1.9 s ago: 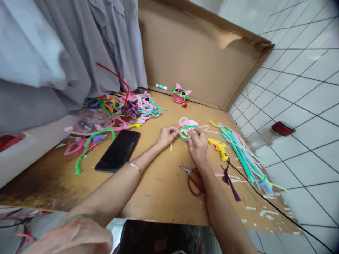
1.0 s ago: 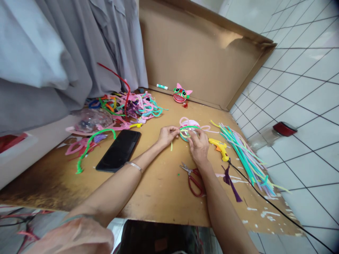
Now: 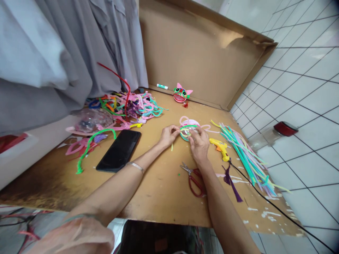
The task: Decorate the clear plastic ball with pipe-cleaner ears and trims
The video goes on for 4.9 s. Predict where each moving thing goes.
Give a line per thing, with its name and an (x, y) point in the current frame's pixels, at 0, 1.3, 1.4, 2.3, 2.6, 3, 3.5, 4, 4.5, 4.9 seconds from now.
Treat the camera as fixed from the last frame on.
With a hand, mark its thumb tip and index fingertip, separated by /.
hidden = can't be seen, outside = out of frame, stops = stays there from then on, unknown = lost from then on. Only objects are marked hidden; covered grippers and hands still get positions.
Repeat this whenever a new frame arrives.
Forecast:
short pale yellow pipe cleaner: (185, 132) (185, 133) (185, 133) (185, 133) (184, 133) (185, 131) (186, 131) (185, 138) (185, 146) (187, 142)
left hand: (180, 131)/(179, 132) (181, 131)/(179, 133) (181, 131)/(179, 133) (180, 132)/(178, 133) (179, 132)/(178, 133) (178, 131)/(178, 132) (179, 132)/(178, 135) (183, 137)/(183, 140) (186, 136)/(183, 138) (190, 137)/(187, 136)
right hand: (191, 136)/(189, 131) (192, 136)/(190, 132) (192, 136)/(190, 132) (191, 135)/(188, 133) (191, 136)/(189, 131) (192, 136)/(190, 131) (192, 136)/(192, 129) (185, 139)/(183, 138) (184, 139)/(181, 141) (188, 137)/(185, 140)

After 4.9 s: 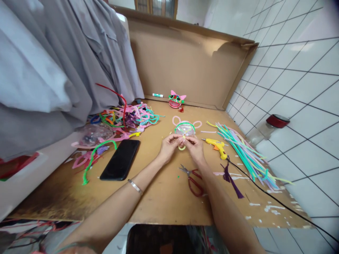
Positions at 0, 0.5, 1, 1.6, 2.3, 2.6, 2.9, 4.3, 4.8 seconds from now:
yellow hot glue gun: (217, 147) (217, 147) (217, 147) (217, 147) (217, 147) (217, 147) (216, 143) (205, 137) (205, 137)
left hand: (184, 139)/(182, 139) (183, 138)/(180, 140) (183, 139)/(181, 143) (183, 139)/(181, 145) (189, 141)/(184, 143) (183, 141)/(179, 145) stops
right hand: (182, 140)/(181, 143) (182, 141)/(178, 142) (181, 141)/(179, 138) (182, 140)/(180, 139) (185, 139)/(183, 139) (208, 139)/(213, 139) (211, 145)/(222, 146) (204, 142)/(211, 140) (204, 143)/(211, 140)

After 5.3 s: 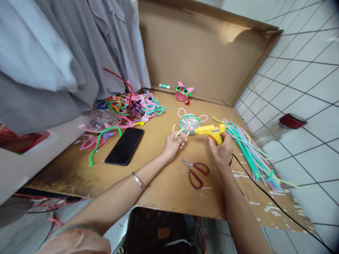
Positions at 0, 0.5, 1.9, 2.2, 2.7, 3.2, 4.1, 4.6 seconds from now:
yellow hot glue gun: (212, 131) (212, 131) (212, 131) (211, 132) (211, 132) (209, 132) (219, 138) (222, 143)
left hand: (188, 135)/(184, 138) (188, 136)/(184, 138) (188, 135)/(184, 137) (188, 135)/(184, 138) (188, 135)/(184, 137) (188, 135)/(184, 137) (189, 136)/(184, 135) (193, 140)/(184, 137)
right hand: (209, 137)/(218, 134) (210, 137)/(217, 135) (210, 138)/(217, 135) (210, 138)/(217, 135) (210, 138)/(217, 135) (208, 138)/(216, 135) (215, 141)/(224, 141) (210, 139)/(210, 139)

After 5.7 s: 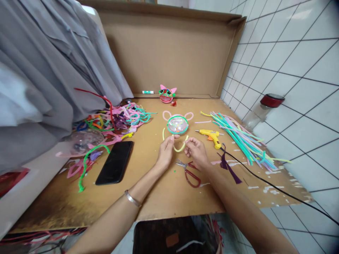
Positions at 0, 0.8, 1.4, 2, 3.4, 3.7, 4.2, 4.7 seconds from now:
left hand: (175, 136)/(178, 139) (184, 143)/(179, 142) (185, 143)/(181, 144) stops

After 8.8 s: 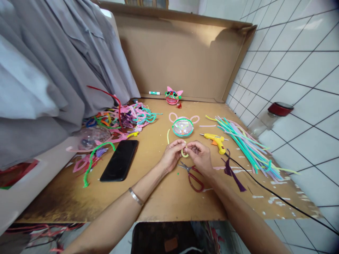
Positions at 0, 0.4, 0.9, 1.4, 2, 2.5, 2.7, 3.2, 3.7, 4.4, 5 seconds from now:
short pale yellow pipe cleaner: (184, 152) (185, 150) (185, 150) (180, 145) (157, 132) (155, 134) stops
short pale yellow pipe cleaner: (168, 137) (168, 137) (168, 137) (168, 137) (168, 137) (168, 137) (168, 137) (156, 122) (198, 137) (189, 143) (186, 149)
left hand: (187, 144)/(184, 145) (187, 144)/(184, 143) (187, 145)/(185, 145) (179, 138)/(176, 139) (154, 126)/(151, 129) (161, 133)/(160, 134) (171, 146)/(167, 147) (159, 134)/(159, 137) (186, 149)/(184, 152) (179, 138)/(174, 136) (185, 142)/(184, 141)
right hand: (185, 149)/(186, 149) (186, 148)/(186, 148) (186, 148)/(187, 148) (183, 150)/(184, 149) (188, 146)/(189, 144) (187, 146)/(189, 145) (187, 146)/(189, 145) (187, 146)/(189, 145) (208, 133)/(202, 132) (201, 137)/(199, 140) (188, 144)/(188, 146)

